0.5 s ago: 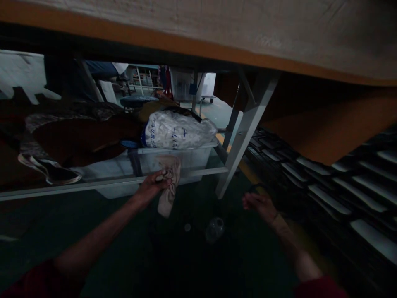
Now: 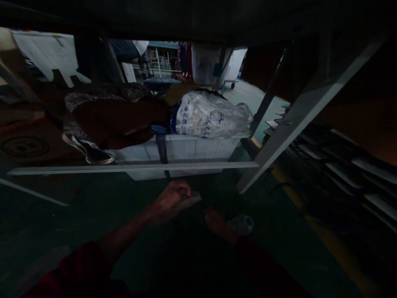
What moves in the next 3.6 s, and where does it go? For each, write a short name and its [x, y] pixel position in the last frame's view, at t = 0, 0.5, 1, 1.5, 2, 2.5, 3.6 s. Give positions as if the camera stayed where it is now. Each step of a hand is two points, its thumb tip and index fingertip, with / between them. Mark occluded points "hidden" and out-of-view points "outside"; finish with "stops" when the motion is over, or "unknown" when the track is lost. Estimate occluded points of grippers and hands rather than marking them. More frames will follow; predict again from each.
beige sneaker: [178, 209] [172, 216] [207, 252] [242, 263] stops
small white bottle cap: [205, 217] [196, 213] hidden hidden hidden hidden hidden
left hand: [184, 192]/[188, 195] [183, 197]/[188, 191] [228, 239]/[231, 211] [247, 238]/[241, 214] [247, 239]/[245, 216] stops
right hand: [208, 222]/[202, 213] [196, 214]/[194, 212] [253, 223]/[246, 216] [252, 226]/[245, 220] [254, 226]/[243, 220] [256, 229]/[241, 218] unknown

